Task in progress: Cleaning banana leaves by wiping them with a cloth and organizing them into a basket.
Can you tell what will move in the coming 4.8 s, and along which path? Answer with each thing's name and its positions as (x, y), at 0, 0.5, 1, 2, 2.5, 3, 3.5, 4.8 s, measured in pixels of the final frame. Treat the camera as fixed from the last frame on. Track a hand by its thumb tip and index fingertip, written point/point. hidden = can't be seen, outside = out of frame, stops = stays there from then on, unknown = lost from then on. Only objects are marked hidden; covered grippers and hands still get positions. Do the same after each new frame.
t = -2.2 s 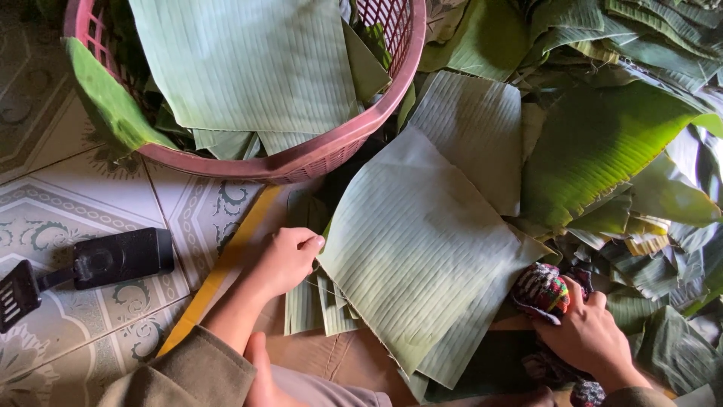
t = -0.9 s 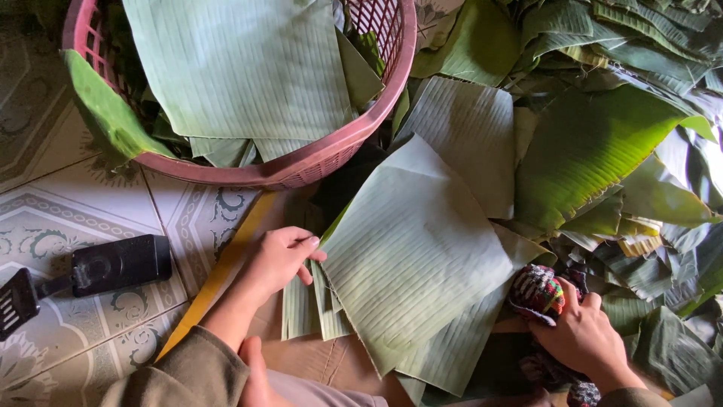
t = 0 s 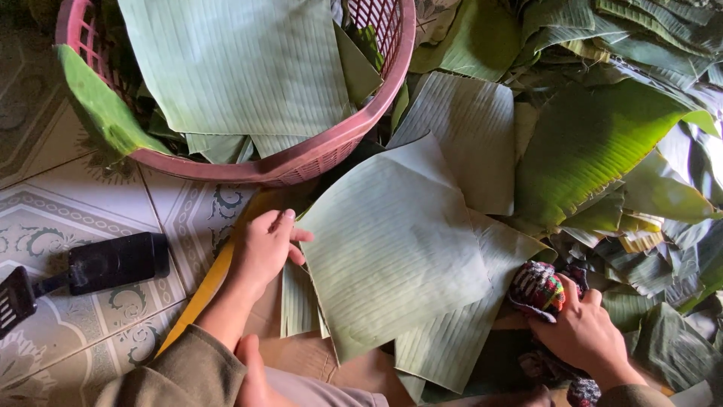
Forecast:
pale green square banana leaf piece: (391, 245) (398, 247) (407, 259) (411, 267) stops
left hand: (289, 217)/(301, 231) (306, 234)/(315, 236) (313, 241)/(318, 240) (320, 251)/(318, 255) (313, 251)/(317, 261) (315, 249)/(316, 266) (315, 250)/(318, 264) (308, 253)/(312, 266)

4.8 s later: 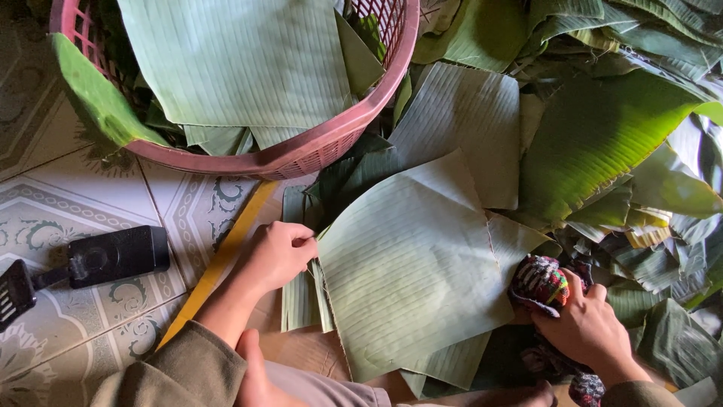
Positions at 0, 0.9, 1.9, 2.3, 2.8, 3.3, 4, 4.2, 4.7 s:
left hand: (309, 246)/(313, 259) (309, 239)/(306, 251) (319, 242)/(321, 245) (317, 247)/(318, 249) (312, 231)/(314, 240) (324, 247)/(319, 245) (317, 256)/(318, 250) (320, 259)/(320, 255) (316, 256)/(319, 267)

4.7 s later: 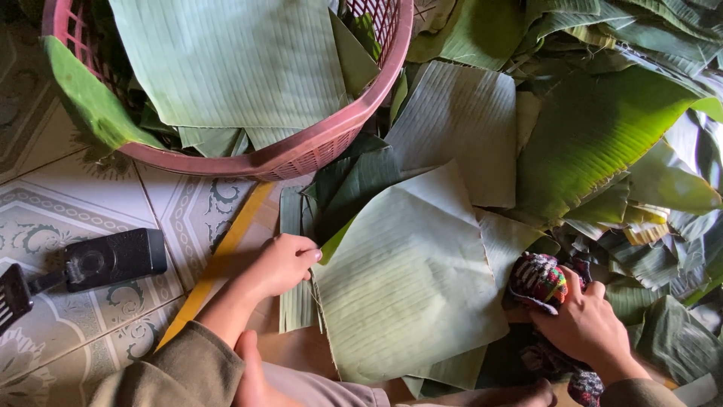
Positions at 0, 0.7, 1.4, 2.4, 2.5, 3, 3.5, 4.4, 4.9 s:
left hand: (314, 256)/(317, 266) (307, 255)/(305, 279) (321, 253)/(327, 253) (326, 253)/(330, 260) (326, 253)/(331, 260) (323, 241)/(334, 245) (324, 255)/(327, 257) (321, 256)/(323, 261) (319, 257)/(319, 263)

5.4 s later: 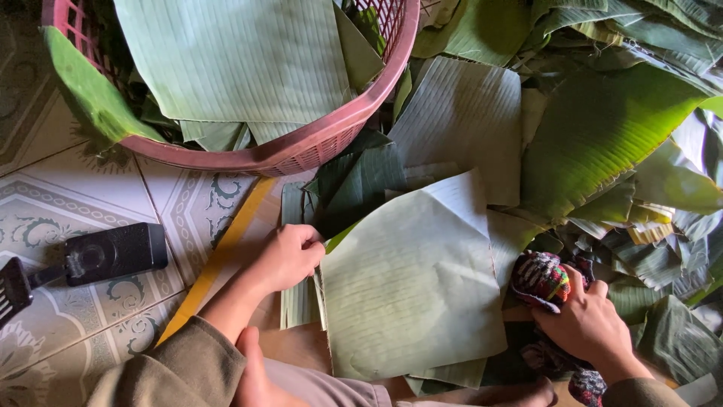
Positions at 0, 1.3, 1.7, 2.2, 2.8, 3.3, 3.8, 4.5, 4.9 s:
pale green square banana leaf piece: (413, 278) (415, 277) (416, 279) (416, 280) (416, 279) (407, 266) (424, 260) stops
left hand: (317, 251)/(320, 261) (330, 233)/(325, 254) (332, 249)/(330, 255) (330, 252)/(328, 262) (339, 246)/(331, 254) (319, 230)/(322, 238) (337, 259)/(321, 275) (326, 262)/(318, 282) (328, 260)/(311, 281)

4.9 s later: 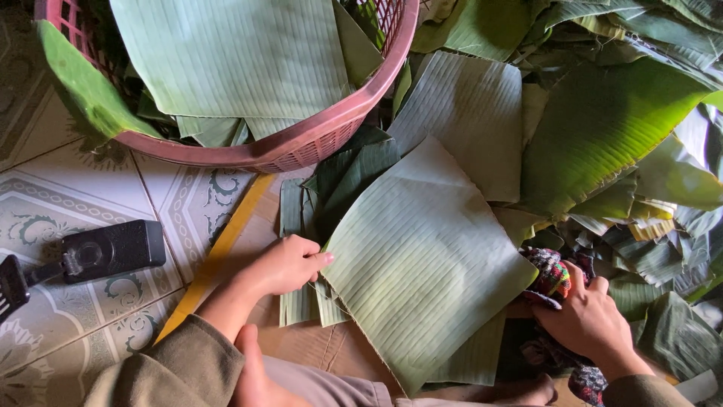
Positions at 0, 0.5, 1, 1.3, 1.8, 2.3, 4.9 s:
left hand: (326, 258)/(310, 279) (320, 244)/(317, 247) (325, 259)/(316, 263) stops

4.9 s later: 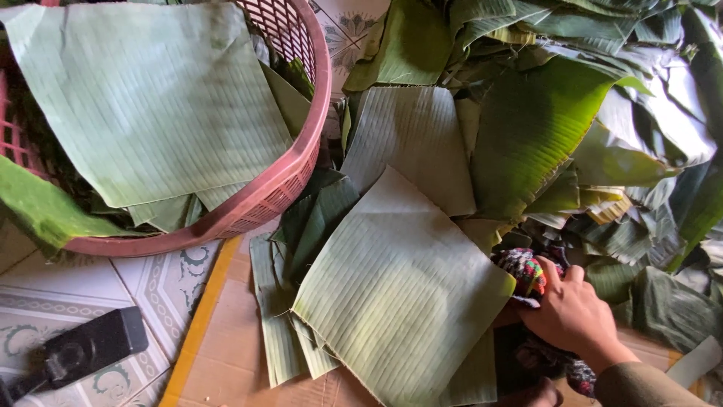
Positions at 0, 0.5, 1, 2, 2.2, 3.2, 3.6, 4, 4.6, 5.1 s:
pale green square banana leaf piece: (398, 289) (398, 289) (398, 289) (369, 273) (378, 275) (380, 293) stops

